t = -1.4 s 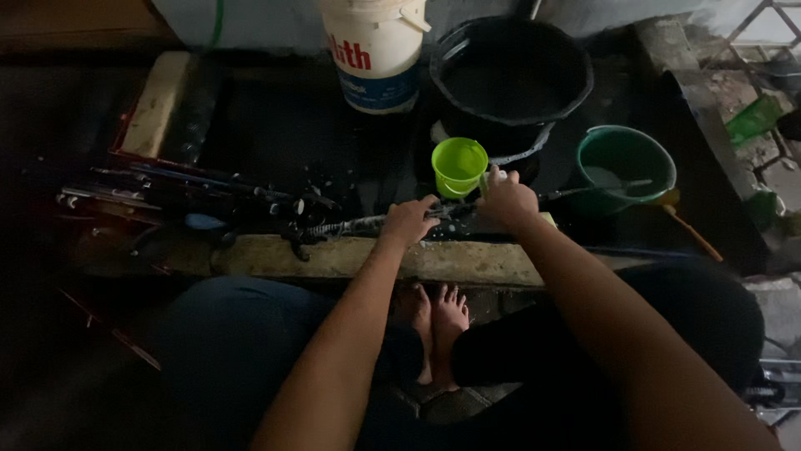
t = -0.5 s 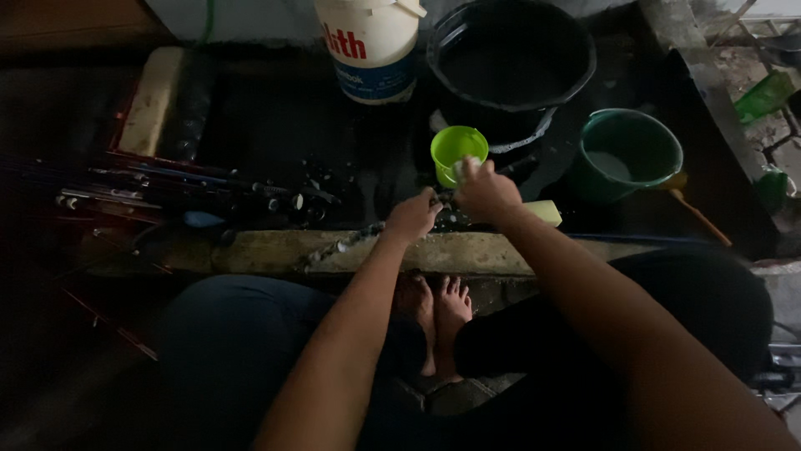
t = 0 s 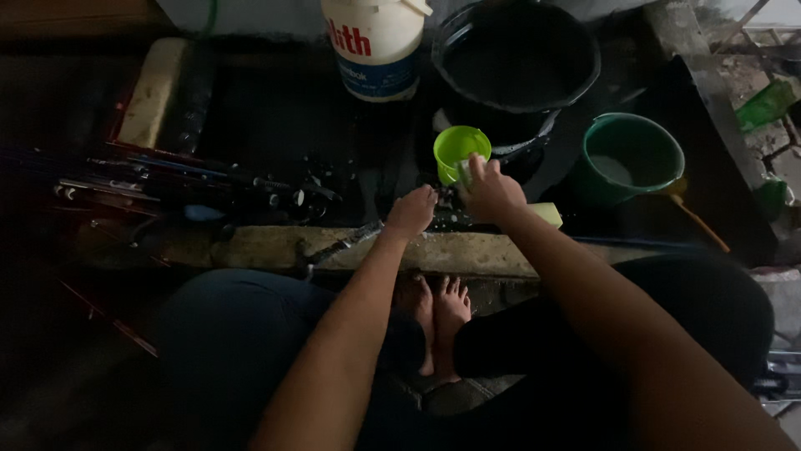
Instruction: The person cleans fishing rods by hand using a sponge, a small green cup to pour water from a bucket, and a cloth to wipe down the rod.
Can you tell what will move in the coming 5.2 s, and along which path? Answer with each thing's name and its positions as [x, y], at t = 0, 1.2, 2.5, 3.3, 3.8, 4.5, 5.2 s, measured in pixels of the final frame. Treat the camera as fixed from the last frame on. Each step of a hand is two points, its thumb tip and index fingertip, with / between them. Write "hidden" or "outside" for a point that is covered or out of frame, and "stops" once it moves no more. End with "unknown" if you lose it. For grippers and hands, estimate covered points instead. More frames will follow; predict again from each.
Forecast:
black fishing rod with reel: [448, 197] [459, 201] [449, 211] [426, 212] [441, 209] [446, 206] [470, 199]
soapy green and white sponge: [468, 170] [502, 179] [475, 185] [444, 196] [464, 191] [505, 183] [579, 152]
left hand: [439, 200]/[436, 190] [439, 210]/[438, 199] [424, 216]/[426, 204] [440, 213]/[434, 204] [451, 209]/[450, 200] [486, 206]/[474, 190] [481, 198]/[477, 197]
right hand: [470, 187]/[467, 174] [454, 218]/[449, 204] [450, 212]/[455, 182] [455, 211]/[454, 204] [484, 212]/[480, 201] [527, 192]/[529, 177] [585, 171]/[590, 153]

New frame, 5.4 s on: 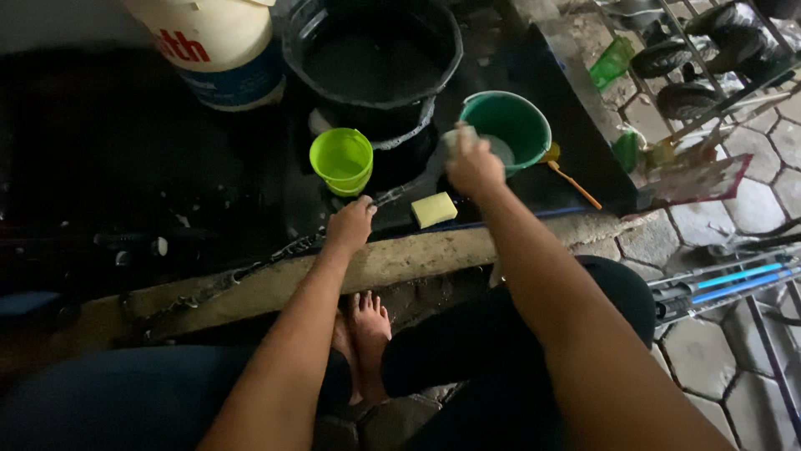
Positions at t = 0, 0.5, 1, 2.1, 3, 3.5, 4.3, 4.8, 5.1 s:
black fishing rod with reel: [368, 207] [355, 215] [342, 221] [360, 207] [346, 217] [371, 202] [356, 207] [364, 197] [382, 210]
soapy green and white sponge: [457, 140] [467, 138] [432, 157] [335, 204] [345, 199] [350, 207] [356, 198] [408, 133] [372, 192]
left hand: [374, 206]/[370, 201] [358, 219]/[352, 209] [323, 236]/[321, 233] [340, 224]/[335, 210] [333, 216]/[332, 199] [347, 224]/[342, 209] [341, 225]/[335, 208] [339, 221]/[338, 202] [351, 228]/[348, 212]
right hand: [454, 164]/[460, 138] [468, 161]/[476, 130] [439, 177]/[458, 155] [361, 202]/[352, 176] [363, 202]/[350, 180] [369, 220]/[354, 188] [367, 221]/[361, 196] [403, 159]/[410, 131] [389, 205]/[372, 174]

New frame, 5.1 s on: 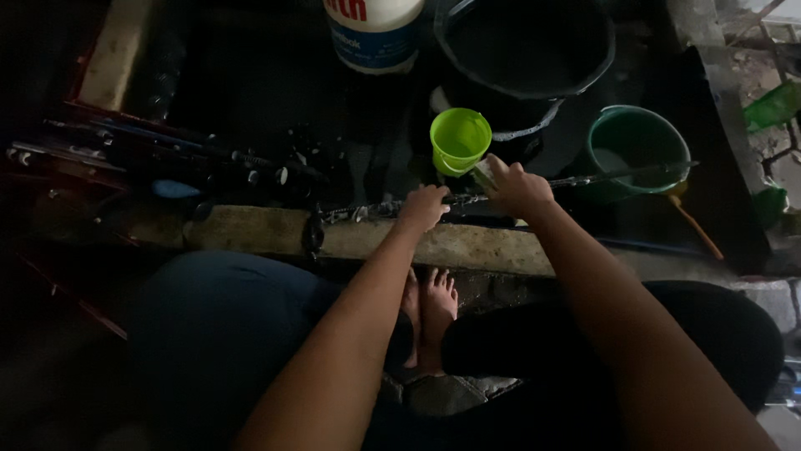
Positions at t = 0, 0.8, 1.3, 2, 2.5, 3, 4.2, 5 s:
black fishing rod with reel: [482, 195] [525, 193] [539, 190] [547, 147] [548, 140] [546, 142] stops
soapy green and white sponge: [484, 174] [464, 182] [475, 182] [463, 173] [455, 173] [422, 191] [421, 226] [437, 237]
left hand: [447, 205]/[447, 190] [436, 212]/[433, 200] [425, 211]/[413, 204] [439, 204]/[438, 181] [406, 169]/[423, 158] [427, 166]/[428, 180] [418, 166]/[423, 173] [423, 157]/[436, 165]
right hand: [497, 190]/[490, 157] [477, 217]/[491, 183] [481, 196]/[495, 165] [466, 196]/[478, 166] [468, 202]/[445, 187] [418, 220]/[416, 193] [435, 243]/[418, 207] [448, 249]/[423, 222]

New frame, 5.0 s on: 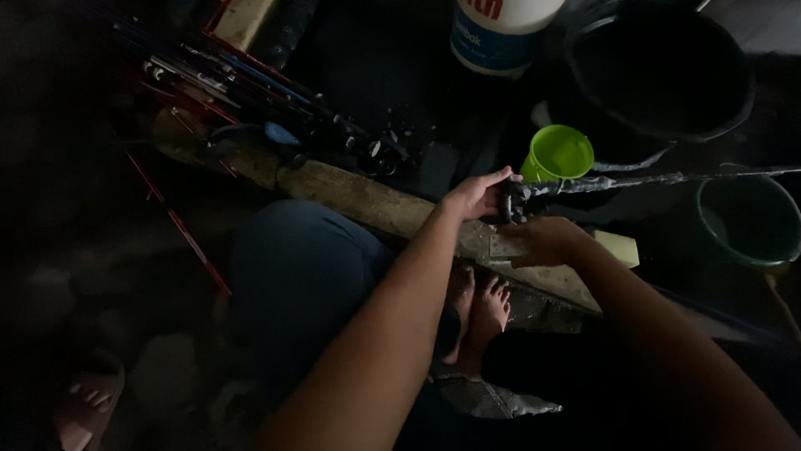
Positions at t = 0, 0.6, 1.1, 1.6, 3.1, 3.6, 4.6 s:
black fishing rod with reel: [645, 180] [654, 180] [653, 178] [652, 179] [659, 184] stops
soapy green and white sponge: [504, 247] [520, 182] [507, 189] [521, 177] [517, 187] [522, 170] [526, 168]
left hand: [515, 164]/[522, 176] [506, 172]/[509, 183] [513, 212]/[517, 200] [517, 212]/[516, 189] [506, 180]/[506, 174] [523, 185]/[521, 172] [519, 201]/[517, 189]
right hand: [513, 261]/[494, 228] [537, 197]/[515, 181] [521, 207]/[514, 167] [532, 195]/[535, 163] [546, 197]/[545, 177] [548, 177]/[532, 173] [549, 191]/[521, 172]

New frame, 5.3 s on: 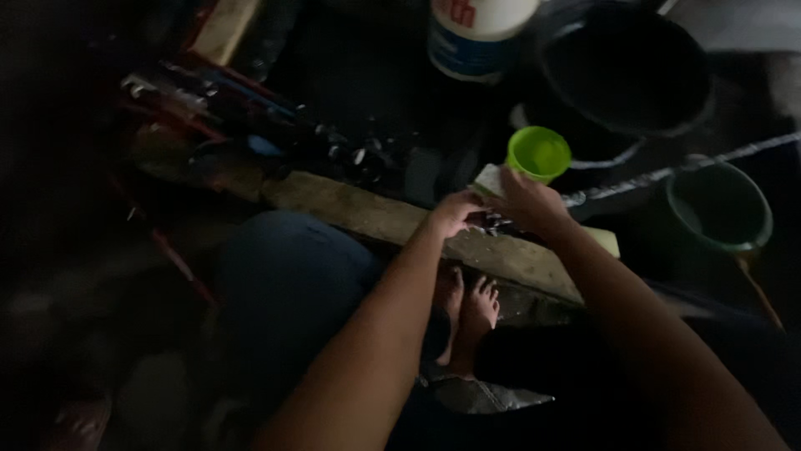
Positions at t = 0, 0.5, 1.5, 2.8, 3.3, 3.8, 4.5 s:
black fishing rod with reel: [638, 180] [622, 184] [610, 190] [591, 199] [567, 202] [566, 200] [561, 234]
soapy green and white sponge: [489, 182] [522, 198] [483, 218] [497, 205] [576, 187] [592, 181] [546, 195]
left hand: [494, 204]/[488, 195] [470, 195]/[468, 196] [458, 203]/[469, 209] [467, 221]/[466, 220] [489, 227]/[482, 203] [494, 216]/[489, 205] [480, 223]/[485, 216]
right hand: [510, 200]/[492, 185] [520, 211]/[546, 189] [487, 235]/[503, 205] [494, 224]/[521, 197] [562, 199]/[606, 188] [589, 192]/[622, 184] [548, 204]/[570, 192]

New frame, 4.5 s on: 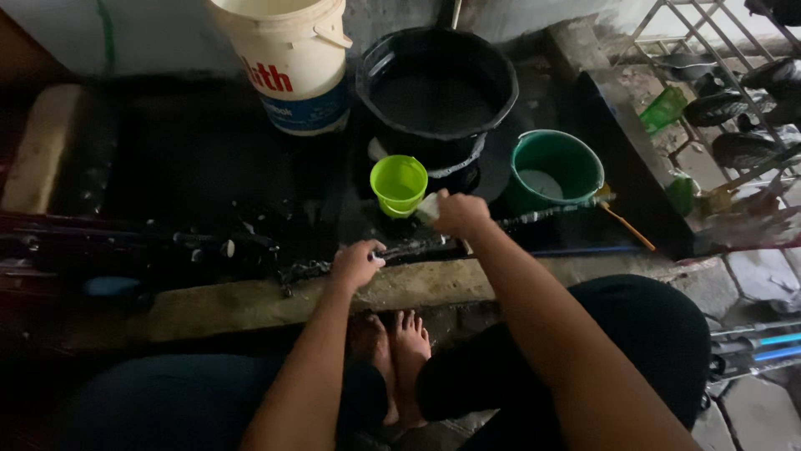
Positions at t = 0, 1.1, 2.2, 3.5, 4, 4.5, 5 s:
black fishing rod with reel: [456, 238] [459, 221] [463, 216] [462, 224] [463, 223] [460, 221] [454, 224]
soapy green and white sponge: [429, 208] [419, 185] [430, 222] [432, 221] hidden hidden hidden
small lime green bucket cup: [399, 185] [399, 185] [399, 185] [387, 198] [381, 204] [356, 203] [353, 217]
left hand: [381, 259]/[384, 249] [384, 258]/[380, 246] [386, 252]/[376, 245] [386, 243]/[385, 252] [388, 232]/[389, 230] [370, 232]/[373, 239] [377, 254]/[359, 261]
right hand: [430, 219]/[445, 200] [415, 196]/[427, 179] [419, 216]/[428, 213] [391, 174]/[379, 165] [398, 189]/[376, 168] [375, 190]/[362, 170] [369, 207]/[348, 189]

